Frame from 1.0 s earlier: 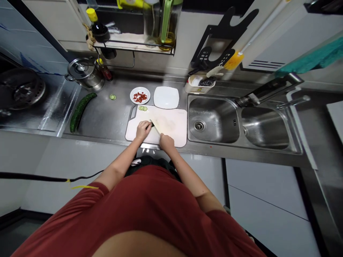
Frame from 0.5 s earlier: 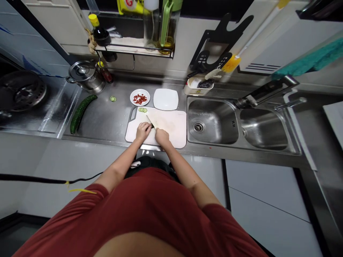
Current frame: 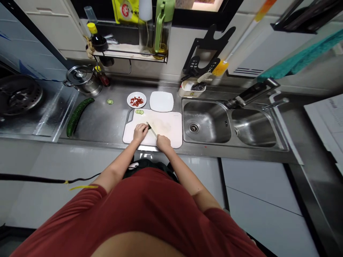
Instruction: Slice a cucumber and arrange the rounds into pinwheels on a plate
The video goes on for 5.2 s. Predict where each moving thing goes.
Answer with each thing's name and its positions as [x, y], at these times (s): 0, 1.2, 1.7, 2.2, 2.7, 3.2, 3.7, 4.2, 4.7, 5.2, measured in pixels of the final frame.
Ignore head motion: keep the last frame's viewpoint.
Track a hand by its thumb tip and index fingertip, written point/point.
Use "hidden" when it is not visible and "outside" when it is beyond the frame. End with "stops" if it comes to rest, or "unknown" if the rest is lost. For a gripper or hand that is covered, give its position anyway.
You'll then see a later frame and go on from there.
steel kitchen knife: [153, 131] [158, 136] [155, 131] [157, 132] [162, 134] [166, 133] [165, 132] [165, 132] [164, 132] [160, 130]
thin cucumber round: hidden [152, 127] [152, 125] [155, 126] [158, 127] [148, 120] [143, 113] stops
left hand: [148, 128]/[149, 127] [147, 127]/[148, 127] [147, 127]/[148, 127] [140, 123]/[140, 119] [157, 128]/[157, 125] [148, 120]/[147, 120] [140, 114]/[142, 112] [141, 113]/[143, 112] [138, 113]/[139, 111] [142, 125]/[143, 124]
right hand: [160, 140]/[158, 139] [163, 144]/[164, 144] [160, 141]/[160, 137] [160, 141]/[163, 134] [163, 142]/[166, 134] [169, 143]/[172, 137] [169, 142]/[172, 137] [168, 142]/[171, 137] [167, 142]/[170, 137] [164, 139]/[166, 134]

